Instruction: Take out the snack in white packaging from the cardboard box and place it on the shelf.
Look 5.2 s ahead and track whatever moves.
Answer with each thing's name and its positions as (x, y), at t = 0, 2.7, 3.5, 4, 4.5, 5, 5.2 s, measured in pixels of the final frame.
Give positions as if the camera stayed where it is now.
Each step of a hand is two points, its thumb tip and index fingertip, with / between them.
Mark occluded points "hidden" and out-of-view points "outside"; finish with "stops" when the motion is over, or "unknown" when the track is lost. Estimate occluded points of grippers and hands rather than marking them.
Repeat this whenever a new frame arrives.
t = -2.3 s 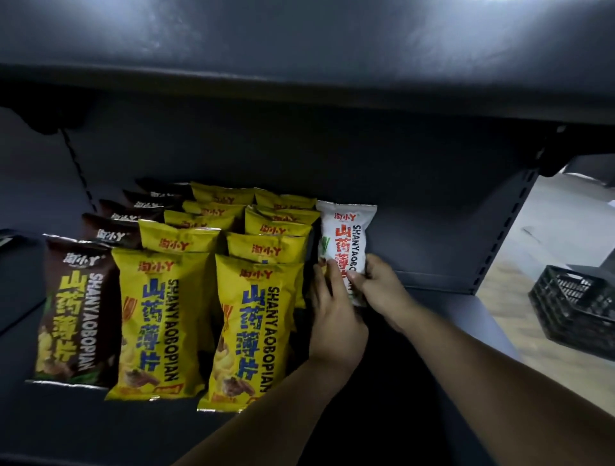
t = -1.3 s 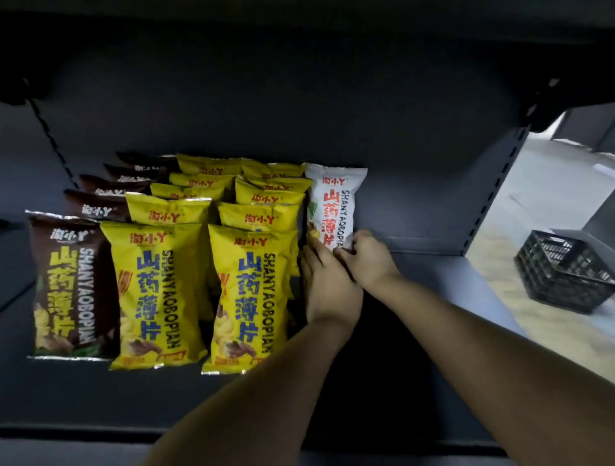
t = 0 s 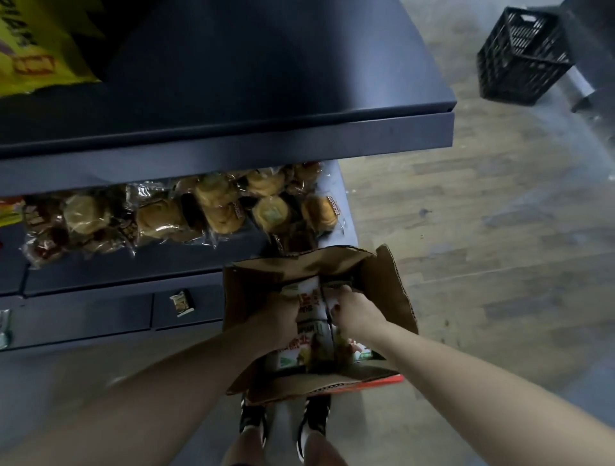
white snack bag: (303, 322) (280, 303) outside outside outside outside outside
white snack bag: (350, 331) (360, 312) outside outside outside outside outside
left hand: (296, 310)/(300, 304) (295, 204)/(319, 202) unknown
right hand: (337, 306)/(338, 304) (289, 246)/(305, 242) unknown

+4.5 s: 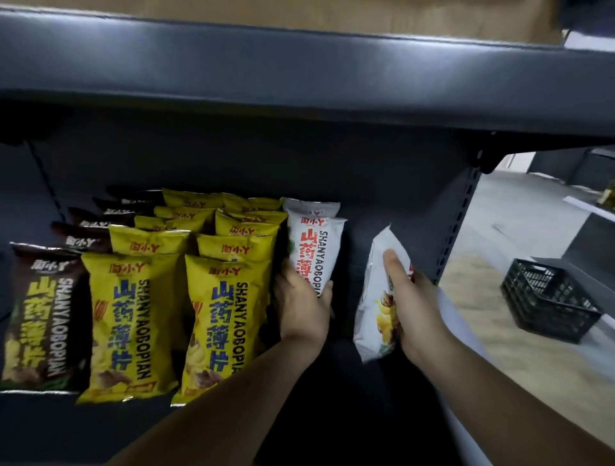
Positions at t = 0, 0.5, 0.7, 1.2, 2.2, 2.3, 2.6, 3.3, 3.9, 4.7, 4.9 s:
white snack bag: (315, 255) (316, 245) (314, 242) (303, 241) (311, 223) stops
white snack bag: (381, 296) (379, 295) (382, 296) (373, 289) (314, 273) (314, 272) (307, 271) (308, 263) (305, 278) stops
yellow snack bag: (221, 327) (221, 327) (221, 327) (221, 327) (221, 327) (221, 327) (221, 327) (221, 327) (221, 327) (225, 314) (222, 316)
left hand: (330, 281)/(285, 259) (328, 283)/(317, 243) (333, 270)/(336, 221) (350, 251)/(345, 224) (349, 323)/(288, 269) (339, 309)/(283, 259) (330, 306)/(282, 253) (315, 306)/(277, 269) (253, 364)/(267, 308) (205, 356)/(190, 288) (192, 369)/(183, 306)
right hand: (391, 251)/(382, 257) (391, 249)/(383, 262) (391, 250)/(382, 260) (371, 249)/(369, 248) (325, 239)/(319, 233) (324, 234)/(324, 236) (323, 258)/(303, 273) (297, 284)/(299, 282) (308, 330)/(296, 322) (227, 366)/(242, 334) (232, 367)/(261, 335)

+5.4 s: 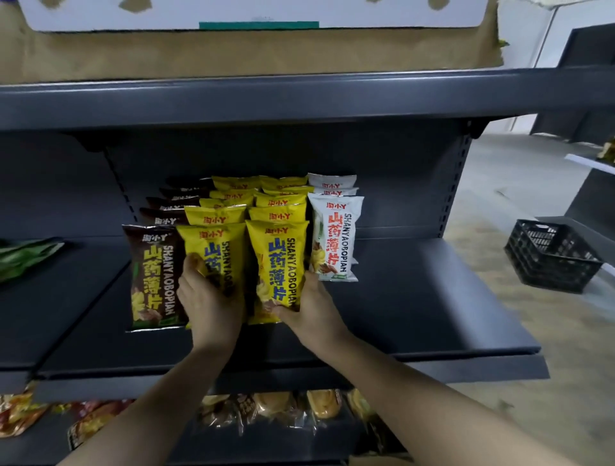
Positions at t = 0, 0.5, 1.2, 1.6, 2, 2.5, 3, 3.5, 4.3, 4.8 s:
left hand: (238, 288)/(192, 259) (239, 283)/(197, 255) (404, 432)/(426, 429) outside unknown
right hand: (264, 307)/(292, 277) (266, 304)/(298, 284) (442, 395)/(427, 401) outside outside outside outside outside outside outside

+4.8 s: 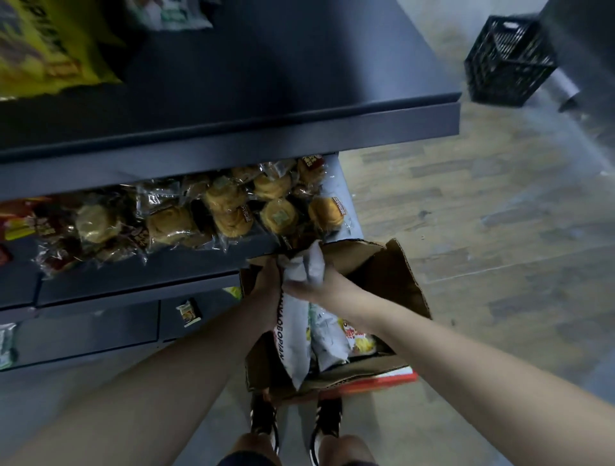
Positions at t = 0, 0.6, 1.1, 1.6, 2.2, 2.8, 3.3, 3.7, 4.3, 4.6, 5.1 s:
white snack bag: (293, 322) (285, 306) (202, 287) outside outside outside outside outside outside outside outside
white snack bag: (324, 312) (360, 278) (332, 228) outside outside outside outside outside (263, 6) (258, 6) outside
left hand: (280, 255)/(295, 261) (277, 228)/(293, 231) (268, 280)/(240, 129) outside outside (208, 7)/outside (193, 12)/outside outside outside outside outside
right hand: (278, 288)/(286, 271) (309, 228)/(312, 205) (183, 147)/(224, 110) outside outside outside outside outside outside outside outside

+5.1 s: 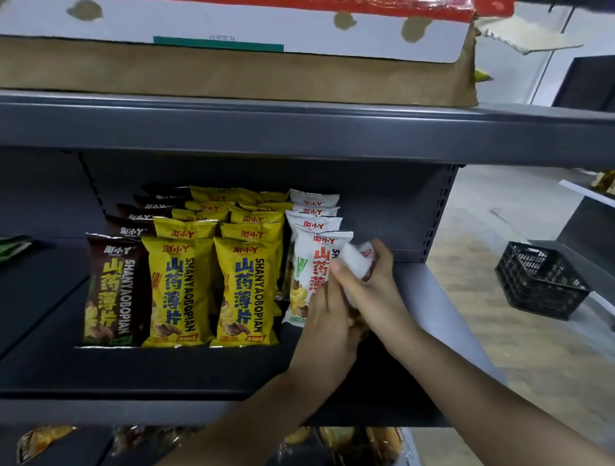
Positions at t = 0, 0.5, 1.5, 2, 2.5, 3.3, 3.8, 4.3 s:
white snack bag: (357, 274) (326, 304) (321, 286) (324, 286) (319, 287) (317, 284) (312, 299) (304, 296)
left hand: (359, 319)/(339, 268) (316, 309)/(287, 268) (343, 313)/(294, 263) (340, 320)/(292, 272) (335, 313)/(277, 276) (324, 307)/(288, 262) (263, 314)/(246, 280) (258, 279)/(241, 265)
right hand: (330, 261)/(367, 237) (304, 275)/(324, 262) (298, 280)/(326, 256) (300, 308)/(321, 275) (313, 292)/(323, 271) (298, 290)/(318, 268) (299, 310)/(309, 293) (288, 302)/(306, 272)

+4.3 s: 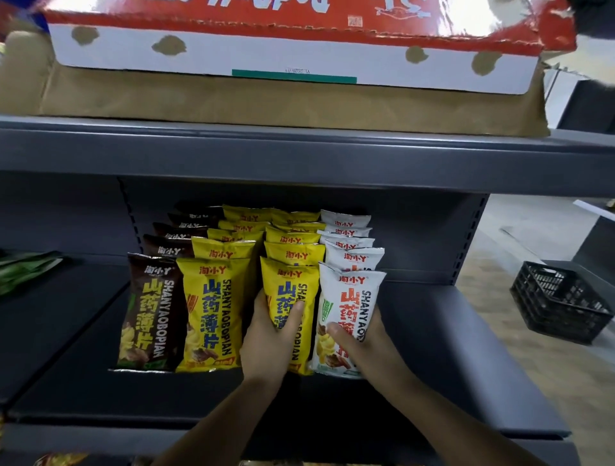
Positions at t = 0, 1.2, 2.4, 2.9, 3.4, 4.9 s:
left hand: (300, 302)/(277, 286) (284, 446)/(298, 405) outside outside outside outside
right hand: (327, 326)/(343, 295) (411, 401)/(398, 407) outside outside outside outside

